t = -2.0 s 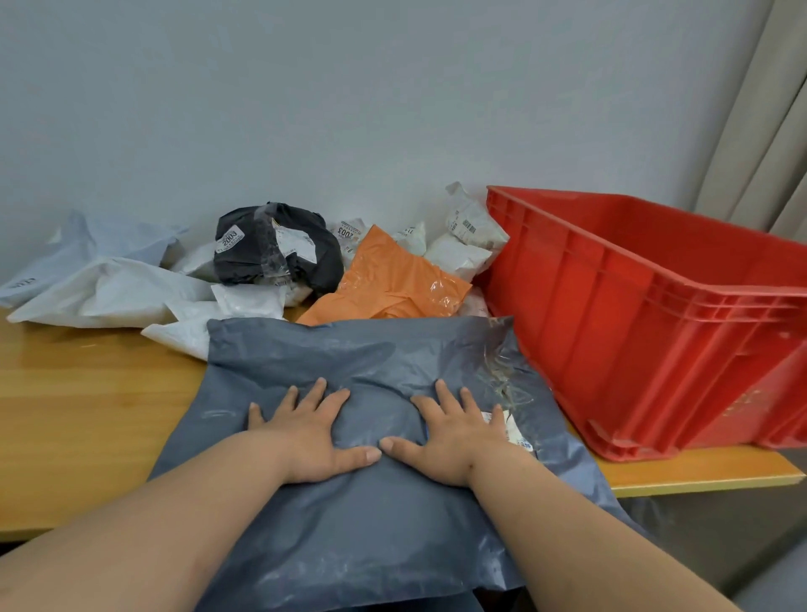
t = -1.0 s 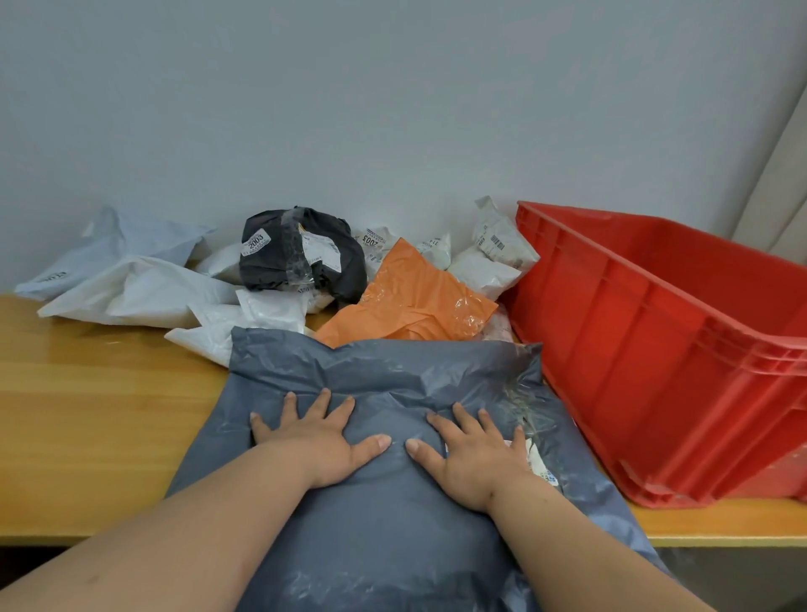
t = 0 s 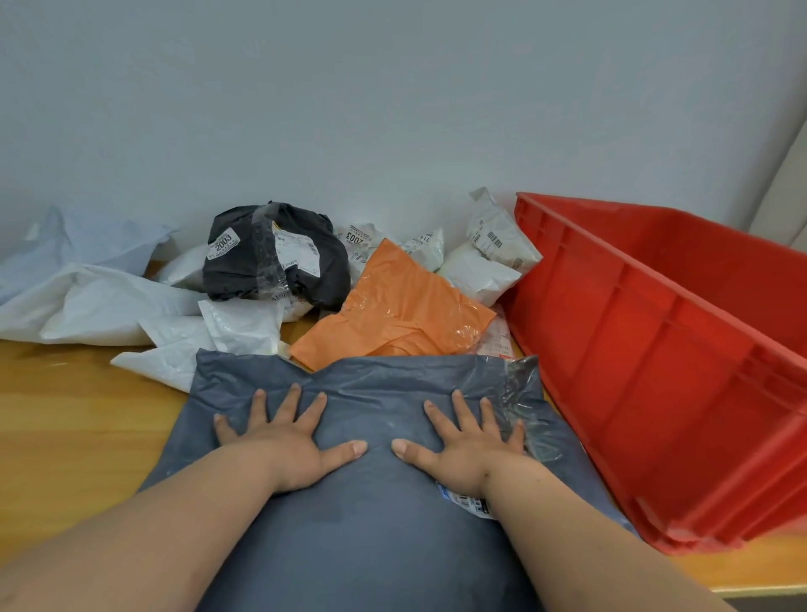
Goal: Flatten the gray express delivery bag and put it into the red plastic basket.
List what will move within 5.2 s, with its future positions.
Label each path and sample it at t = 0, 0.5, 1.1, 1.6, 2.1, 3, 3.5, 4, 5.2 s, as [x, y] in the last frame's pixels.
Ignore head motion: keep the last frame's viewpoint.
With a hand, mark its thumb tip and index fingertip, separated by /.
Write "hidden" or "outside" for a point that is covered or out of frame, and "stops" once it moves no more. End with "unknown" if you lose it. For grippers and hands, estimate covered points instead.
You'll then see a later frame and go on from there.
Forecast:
large dark gray delivery bag: [375, 492] [367, 495] [368, 504] [368, 516] [376, 513] [373, 517] [367, 448] [365, 431] [366, 427]
left hand: [366, 441]/[323, 392] [320, 419]/[280, 363] [317, 421]/[260, 373] [385, 467]/[349, 401] [386, 497]/[358, 429] [419, 550]/[396, 450] [405, 489]/[389, 408] [396, 480]/[370, 405] [368, 517]/[343, 440]
right hand: [394, 444]/[426, 401] [434, 428]/[470, 379] [436, 427]/[479, 390] [385, 472]/[425, 414] [413, 505]/[451, 438] [402, 511]/[417, 447] [394, 452]/[405, 406] [393, 443]/[401, 395] [376, 508]/[399, 445]

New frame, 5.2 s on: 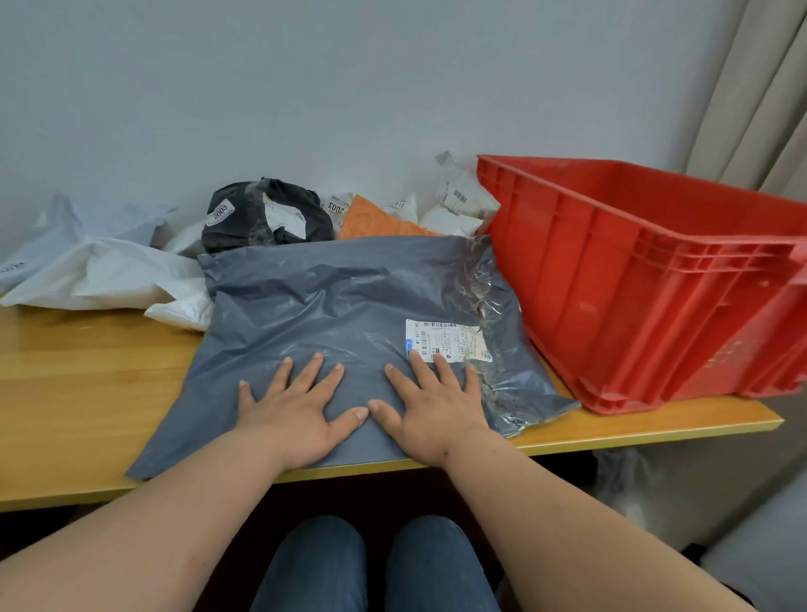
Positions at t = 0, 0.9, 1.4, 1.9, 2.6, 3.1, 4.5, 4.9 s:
large dark gray delivery bag: [359, 343] [360, 351] [362, 348] [362, 349] [361, 328] [358, 325] [344, 387] [344, 387]
pale blue-gray delivery bag: [78, 227] [78, 227] [78, 227] [78, 227] [78, 227] [78, 227] [78, 227] [65, 204]
left hand: [366, 406]/[341, 359] [355, 386]/[322, 342] [359, 376]/[330, 331] [360, 363]/[333, 327] [340, 311]/[330, 273] [306, 267]/[303, 253] [43, 247]/[55, 275] [34, 211]/[28, 214]
right hand: [372, 399]/[388, 360] [372, 398]/[393, 351] [361, 383]/[381, 337] [361, 380]/[381, 340] [357, 287]/[355, 252] [334, 282]/[335, 260] [156, 267]/[150, 248] [164, 266]/[158, 246]

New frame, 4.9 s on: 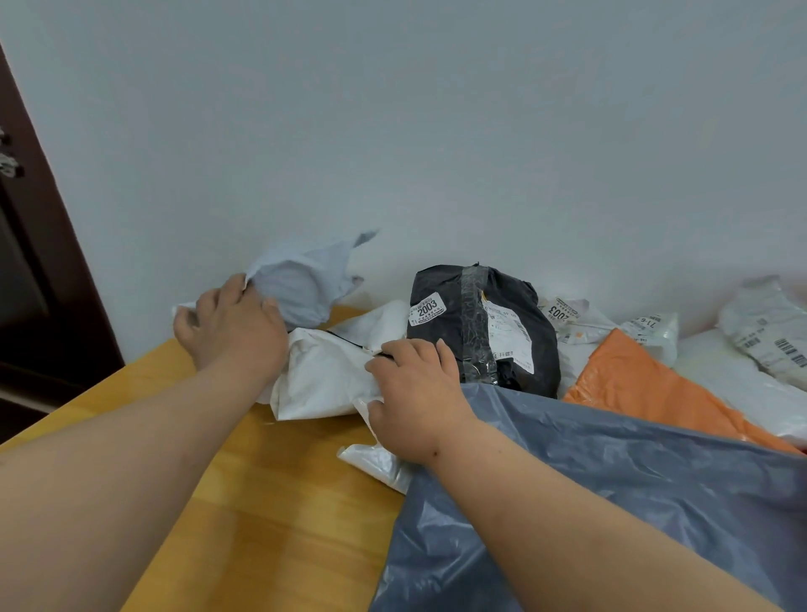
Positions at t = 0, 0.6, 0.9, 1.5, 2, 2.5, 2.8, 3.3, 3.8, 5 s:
pale blue-gray delivery bag: [288, 284] [494, 230] [623, 344] [689, 511] [735, 552] outside outside outside outside outside
left hand: [261, 297]/[254, 291] [335, 229]/[362, 197] [444, 389]/[458, 322] outside/[624, 514] [643, 589]/[676, 574] [557, 589]/[582, 575] outside/[525, 536] outside/[540, 509] [482, 611]/[489, 504] outside/[617, 585]
right hand: [373, 392]/[368, 356] [556, 365]/[577, 341] outside outside outside outside outside outside outside outside

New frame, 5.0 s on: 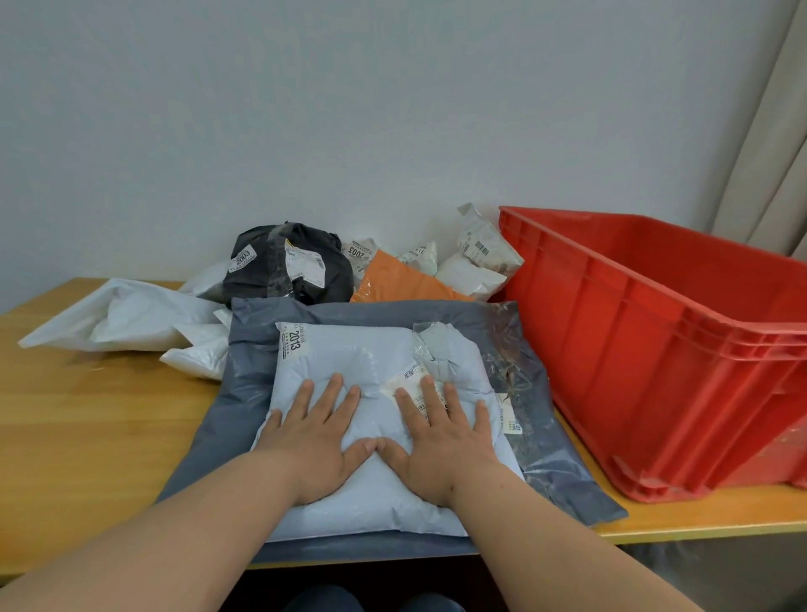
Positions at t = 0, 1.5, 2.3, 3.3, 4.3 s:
left hand: [376, 435]/[357, 383] [370, 384]/[356, 341] [369, 398]/[344, 362] [377, 446]/[343, 382] [377, 434]/[353, 376]
right hand: [378, 436]/[400, 384] [388, 399]/[397, 366] [385, 407]/[405, 370] [378, 449]/[403, 393] [384, 415]/[404, 382]

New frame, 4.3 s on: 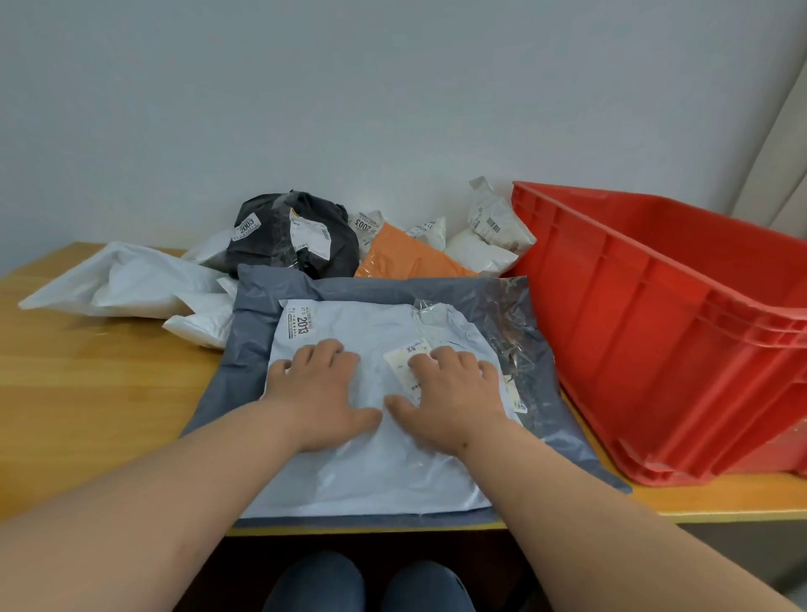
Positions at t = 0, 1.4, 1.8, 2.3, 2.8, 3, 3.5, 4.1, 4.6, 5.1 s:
left hand: [382, 409]/[359, 351] [384, 368]/[363, 343] [377, 371]/[356, 324] [389, 490]/[362, 384] [387, 487]/[359, 383] [379, 447]/[350, 365] [378, 381]/[370, 337] [357, 313]/[359, 280] [358, 301]/[376, 272] [366, 285]/[366, 292]
right hand: [389, 391]/[410, 358] [387, 381]/[409, 351] [390, 377]/[405, 338] [388, 474]/[418, 391] [388, 472]/[417, 392] [395, 449]/[417, 386] [396, 424]/[419, 410] [369, 558]/[375, 442] [401, 463]/[393, 455] [416, 453]/[425, 450]

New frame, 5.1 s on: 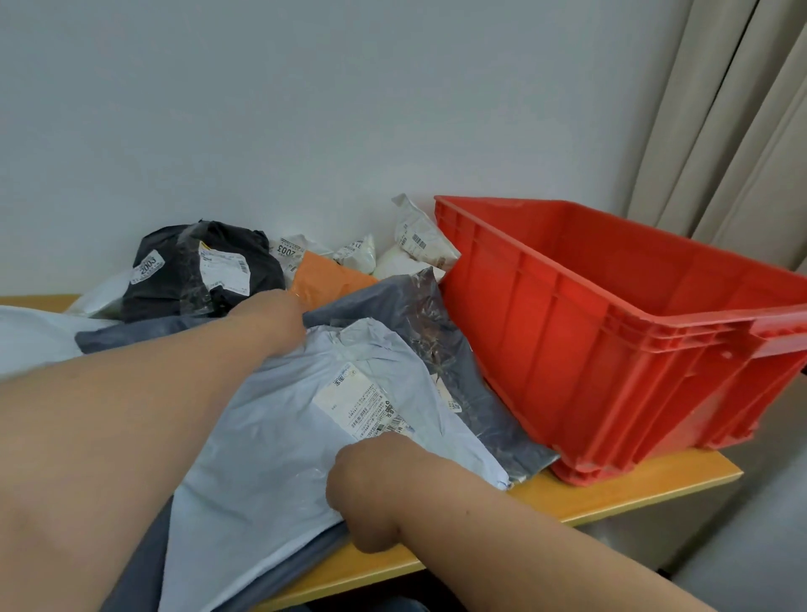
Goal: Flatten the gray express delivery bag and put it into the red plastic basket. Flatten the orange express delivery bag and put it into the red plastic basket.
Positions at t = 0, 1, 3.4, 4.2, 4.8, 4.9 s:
large dark gray delivery bag: [309, 423] [340, 294] [509, 273] [533, 249] stops
pale blue-gray delivery bag: [309, 442] [377, 242] [588, 309] [584, 295] stops
orange delivery bag: [325, 280] [325, 280] [325, 280] [348, 303] [330, 335] [332, 343]
left hand: [289, 320]/[291, 328] [173, 102]/[185, 136] [540, 316]/[531, 314] [298, 296]/[295, 289] [288, 346]/[269, 322] [292, 349]/[266, 331]
right hand: [354, 503]/[362, 500] [545, 189]/[531, 209] [596, 326]/[579, 286] [401, 259]/[390, 260] [368, 293]/[360, 281] [366, 300]/[360, 282]

